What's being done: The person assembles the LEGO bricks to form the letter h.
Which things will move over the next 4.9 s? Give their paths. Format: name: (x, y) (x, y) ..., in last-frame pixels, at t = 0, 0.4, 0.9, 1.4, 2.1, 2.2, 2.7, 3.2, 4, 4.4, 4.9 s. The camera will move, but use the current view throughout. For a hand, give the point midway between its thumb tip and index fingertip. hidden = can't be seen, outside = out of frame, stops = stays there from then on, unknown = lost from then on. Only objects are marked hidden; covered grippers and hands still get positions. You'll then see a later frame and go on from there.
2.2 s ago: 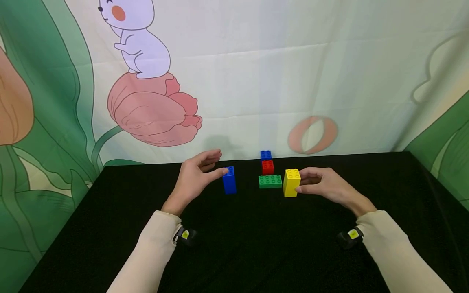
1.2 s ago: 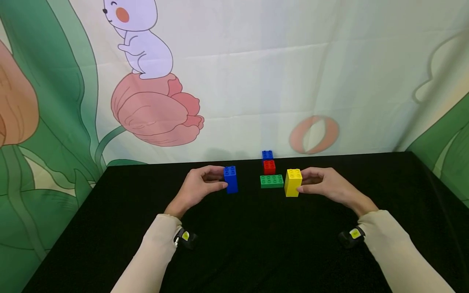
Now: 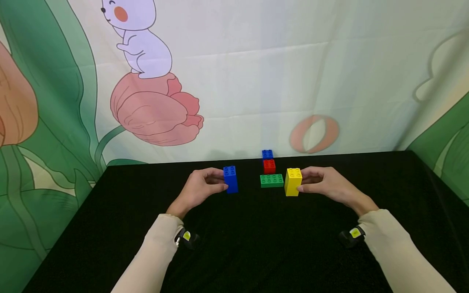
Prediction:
tall blue brick stack: (232, 180) (233, 179) (243, 176) (257, 177) (268, 181) (270, 181) (273, 183) (275, 183) stops
left hand: (227, 178) (229, 177) (238, 175) (251, 175) (261, 178) (262, 178) (265, 180) stops

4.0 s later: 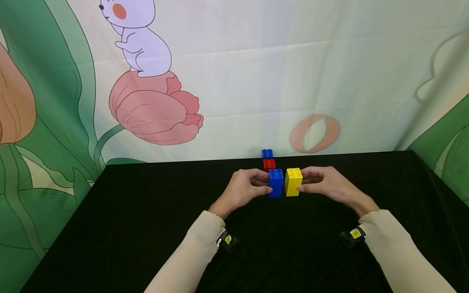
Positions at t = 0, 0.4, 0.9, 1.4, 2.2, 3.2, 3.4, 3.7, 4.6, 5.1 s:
long green brick: (275, 182) (275, 182) (275, 182) (275, 182) (275, 182) (265, 180) (264, 180) (266, 181) (266, 180) (267, 175)
left hand: (268, 180) (268, 180) (268, 181) (268, 180) (261, 175) (259, 174) (259, 175) (260, 176) (260, 176) (259, 172)

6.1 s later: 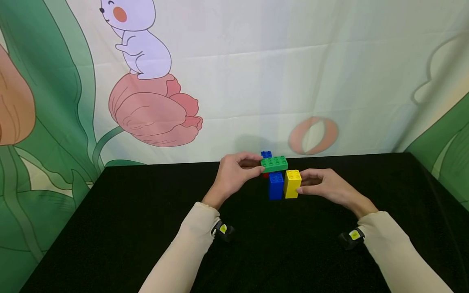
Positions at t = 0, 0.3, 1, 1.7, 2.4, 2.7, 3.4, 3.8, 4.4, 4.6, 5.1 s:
long green brick: (274, 164) (280, 166) (282, 171) stops
left hand: (261, 163) (266, 164) (269, 169) stops
right hand: (293, 180) (292, 181) (292, 180) (292, 180) (292, 180) (292, 180) (292, 180) (293, 180) (291, 167) stops

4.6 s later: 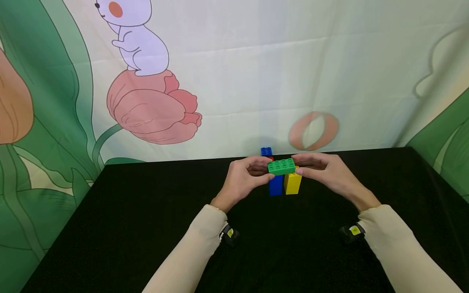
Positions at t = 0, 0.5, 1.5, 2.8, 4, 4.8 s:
left hand: (270, 167) (270, 168) (270, 169) (269, 169) (261, 156) (262, 157)

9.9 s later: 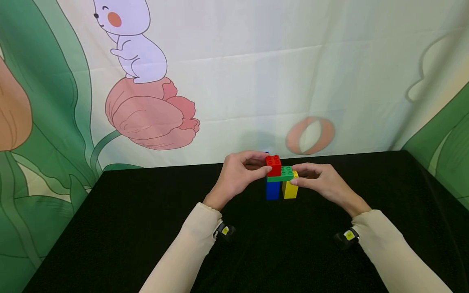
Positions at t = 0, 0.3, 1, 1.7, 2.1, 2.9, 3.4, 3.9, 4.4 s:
left hand: (267, 162) (267, 162) (267, 163) (267, 163) (261, 157) (257, 153) (256, 155) (259, 157) (262, 159)

